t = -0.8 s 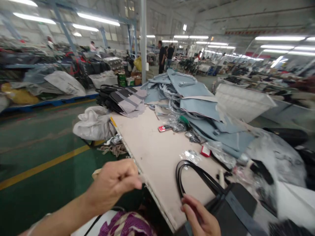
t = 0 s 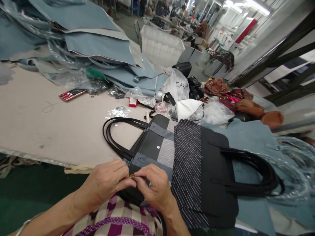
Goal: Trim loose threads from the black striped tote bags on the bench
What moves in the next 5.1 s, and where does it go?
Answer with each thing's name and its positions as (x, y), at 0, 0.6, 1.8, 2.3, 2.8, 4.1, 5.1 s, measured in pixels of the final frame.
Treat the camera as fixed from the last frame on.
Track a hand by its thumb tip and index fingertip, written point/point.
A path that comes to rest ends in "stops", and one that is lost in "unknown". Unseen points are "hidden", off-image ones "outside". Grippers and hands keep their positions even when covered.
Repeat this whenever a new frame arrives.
black striped tote bag panel: (150, 154) (150, 154) (151, 156) (164, 145) (204, 174) (200, 169) (200, 169)
beige tape strip: (131, 176) (138, 158) (114, 159) hidden hidden (134, 157) (110, 155)
left hand: (135, 181)/(123, 182) (135, 156)/(135, 162) (111, 159)/(111, 163) unknown
right hand: (137, 176)/(133, 179) (142, 160)/(138, 162) (137, 153)/(140, 148) (165, 149)/(160, 145) (247, 185)/(250, 190) (140, 158)/(137, 158) (139, 152)/(141, 149)

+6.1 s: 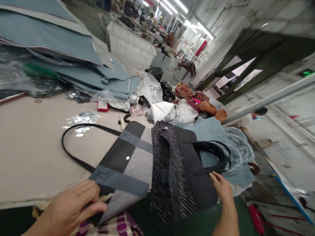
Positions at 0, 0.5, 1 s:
black striped tote bag panel: (182, 170) (176, 166) (176, 166)
beige tape strip: (92, 188) (102, 194) (97, 182)
right hand: (213, 170)/(215, 175) (110, 193)/(106, 192) (103, 181)/(98, 185)

